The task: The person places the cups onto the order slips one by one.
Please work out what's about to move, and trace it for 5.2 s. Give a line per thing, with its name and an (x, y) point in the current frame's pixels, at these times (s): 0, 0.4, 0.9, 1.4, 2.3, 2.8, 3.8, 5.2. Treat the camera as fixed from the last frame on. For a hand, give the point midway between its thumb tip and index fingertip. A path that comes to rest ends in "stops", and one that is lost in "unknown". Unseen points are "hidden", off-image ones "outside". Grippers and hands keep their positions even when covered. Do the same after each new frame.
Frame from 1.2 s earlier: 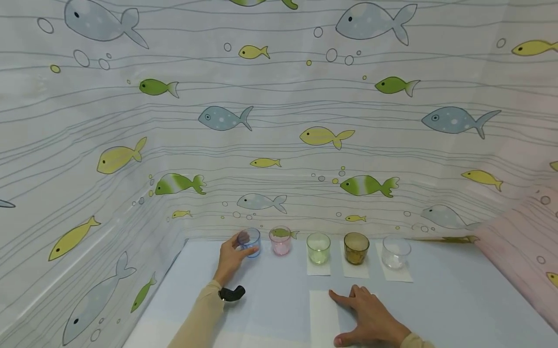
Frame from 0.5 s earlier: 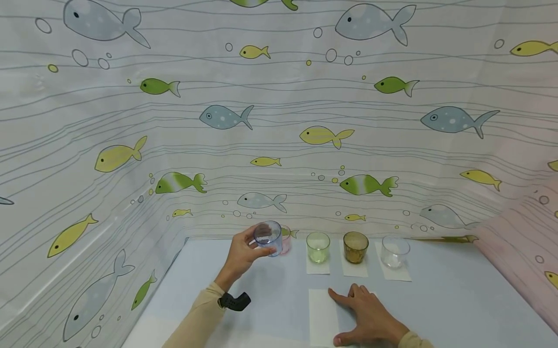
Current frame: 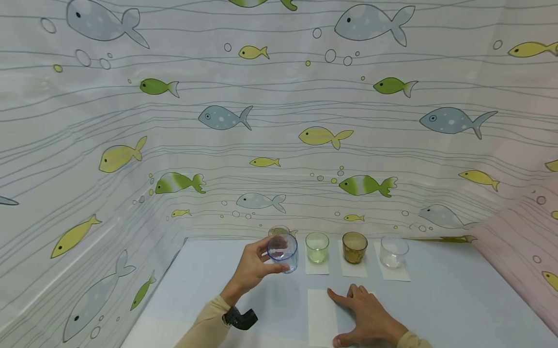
blue glass cup: (283, 252) (297, 272) (315, 294) (322, 308) stops
left hand: (281, 252) (296, 273) (314, 295) (321, 309) (321, 311) (320, 311) (321, 314) (263, 242)
right hand: (325, 316) (325, 317) (327, 319) (327, 319) (330, 311) (363, 309) (367, 320) (367, 320)

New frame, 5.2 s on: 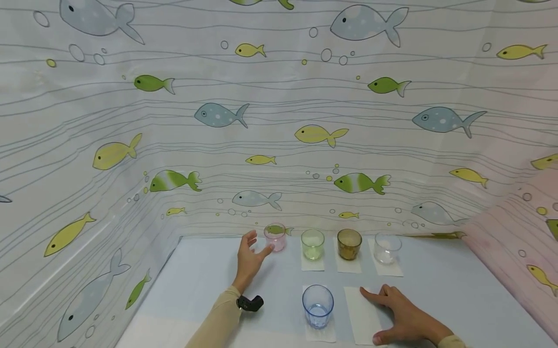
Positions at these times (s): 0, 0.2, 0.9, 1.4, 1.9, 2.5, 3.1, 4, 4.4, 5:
pink glass cup: (275, 238) (275, 238) (275, 237) (275, 235) (276, 230) (297, 229) (336, 250) (368, 283) (370, 296) (366, 301)
left hand: (259, 240) (264, 237) (271, 235) (270, 234) (272, 228) (293, 227) (332, 249) (365, 283) (369, 297) (365, 301)
right hand: (361, 315) (362, 314) (362, 315) (362, 315) (362, 315) (362, 316) (363, 316) (368, 324) (367, 323) (368, 329)

